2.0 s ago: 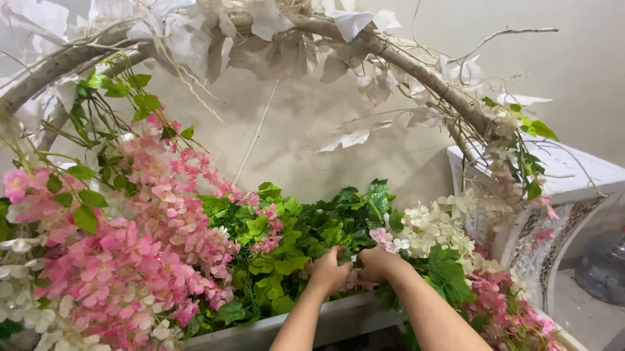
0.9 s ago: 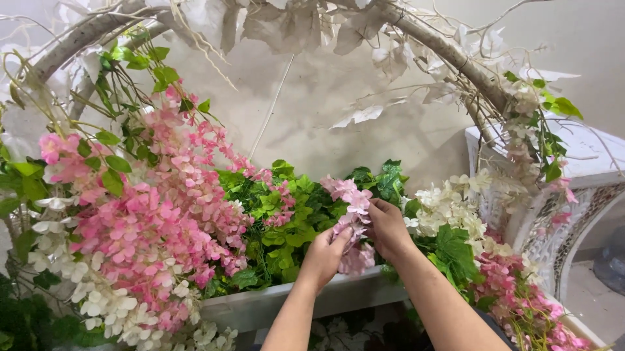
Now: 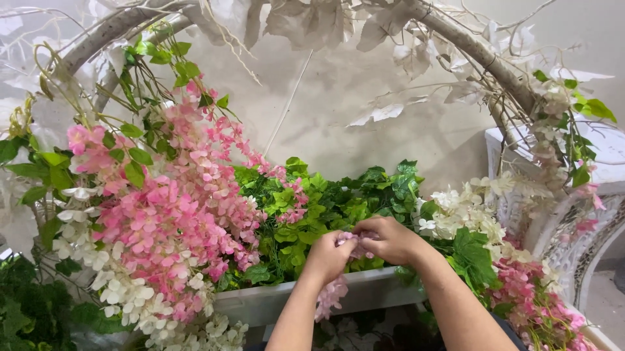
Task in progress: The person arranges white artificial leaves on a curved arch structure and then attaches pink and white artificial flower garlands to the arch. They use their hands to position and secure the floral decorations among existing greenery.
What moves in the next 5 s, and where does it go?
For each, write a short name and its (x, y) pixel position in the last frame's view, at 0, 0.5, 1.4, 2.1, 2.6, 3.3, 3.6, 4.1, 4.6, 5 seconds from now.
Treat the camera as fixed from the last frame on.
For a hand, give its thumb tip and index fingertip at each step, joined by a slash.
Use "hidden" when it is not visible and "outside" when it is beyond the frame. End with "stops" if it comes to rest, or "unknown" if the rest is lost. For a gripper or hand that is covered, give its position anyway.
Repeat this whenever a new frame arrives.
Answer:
pale pink artificial flower strand: (340, 269) (348, 238) (339, 222) (374, 257) (369, 242) (358, 265) (357, 262) (351, 279) (356, 278) (360, 281)
left hand: (359, 242)/(358, 243) (341, 236)/(335, 214) (335, 219)/(340, 219) (376, 246)/(385, 241) (350, 237)/(353, 235) (348, 226)/(353, 225) (345, 228)/(353, 228) (360, 239)/(361, 238) (359, 238)/(358, 250) (358, 239)/(361, 246)
right hand: (361, 240)/(352, 236) (356, 248)/(357, 253) (360, 255)/(359, 254) (363, 215)/(366, 219) (362, 218)/(359, 222) (350, 236)/(347, 244) (367, 216)/(362, 217) (361, 216)/(359, 217) (358, 221)/(361, 222) (354, 225)/(357, 223)

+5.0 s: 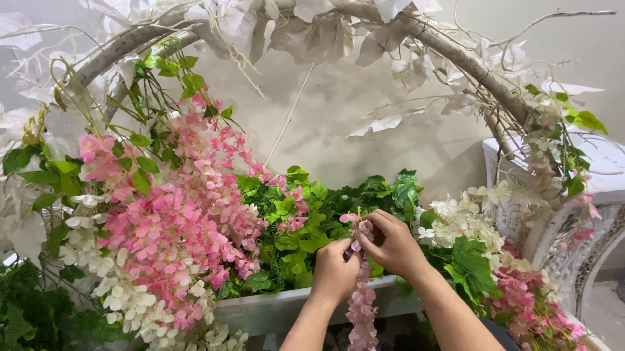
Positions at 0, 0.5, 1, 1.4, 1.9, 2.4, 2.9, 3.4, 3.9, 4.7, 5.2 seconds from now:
pale pink artificial flower strand: (361, 289) (365, 287) (363, 287) (351, 285) (356, 286) (353, 290) (343, 288) (348, 288) (347, 289) (345, 289) (342, 290)
left hand: (359, 247)/(362, 254) (344, 231)/(341, 221) (345, 234)/(350, 234) (340, 229)/(345, 229) (349, 235)/(351, 234) (348, 237)/(351, 237) (347, 236)/(352, 232) (342, 235)/(346, 232) (348, 236)/(353, 234) (343, 235)/(346, 231) (342, 234)/(344, 230)
right hand: (355, 233)/(358, 231) (355, 234)/(360, 241) (353, 230)/(351, 237) (356, 226)/(356, 233) (351, 228)/(351, 233) (360, 229)/(359, 234) (361, 223)/(359, 225) (367, 220)/(363, 216) (365, 222)/(361, 220) (355, 230)/(351, 230) (353, 233)/(355, 231)

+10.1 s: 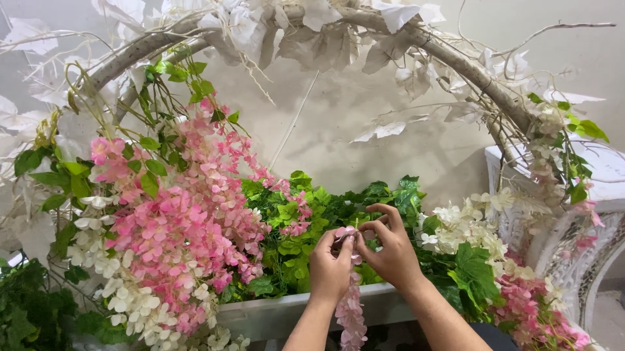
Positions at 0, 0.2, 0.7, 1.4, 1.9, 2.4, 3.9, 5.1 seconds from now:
pale pink artificial flower strand: (351, 292) (352, 293) (358, 288) (365, 286) (363, 287) (365, 287) (368, 286) (358, 279)
left hand: (350, 237)/(353, 231) (350, 238)/(354, 231) (349, 236)/(353, 233) (332, 229)/(342, 232) (335, 228)/(351, 233) (349, 235)/(351, 233) (360, 248)/(363, 240) (356, 243)/(363, 248)
right hand: (356, 235)/(360, 231) (356, 235)/(360, 231) (363, 225)/(360, 230) (363, 225)/(360, 230) (359, 230)/(356, 233) (361, 228)/(357, 232) (367, 223)/(362, 228) (374, 230)/(365, 215)

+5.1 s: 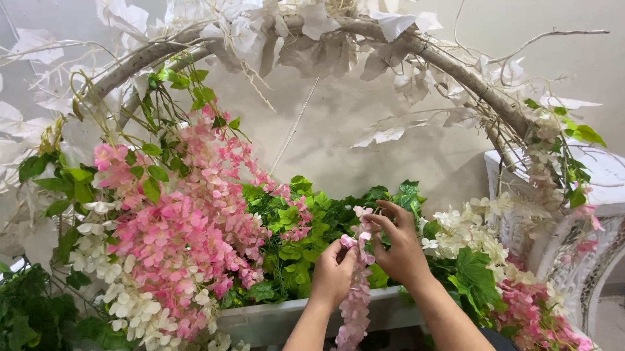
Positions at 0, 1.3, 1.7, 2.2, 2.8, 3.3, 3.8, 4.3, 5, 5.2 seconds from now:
left hand: (355, 248)/(362, 253) (355, 245)/(360, 250) (354, 247)/(360, 251) (354, 248)/(357, 252) (352, 247)/(356, 244) (354, 244)/(356, 236) (350, 246)/(354, 237) (352, 248)/(355, 241) (352, 249)/(357, 245) (352, 247)/(357, 246)
right hand: (373, 234)/(363, 219) (359, 230)/(348, 245) (361, 231)/(357, 227) (359, 237)/(359, 225) (359, 236)/(350, 241) stops

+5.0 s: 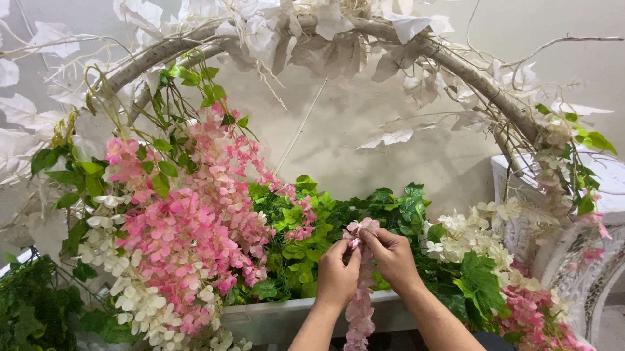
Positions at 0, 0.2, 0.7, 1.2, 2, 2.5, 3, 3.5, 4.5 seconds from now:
right hand: (363, 234)/(354, 238) (363, 234)/(354, 237) (378, 225)/(374, 215) (377, 223)/(376, 216) (363, 235)/(361, 239) (374, 233)/(369, 220) (362, 238)/(360, 219) (362, 235)/(362, 223) (374, 230)/(363, 222)

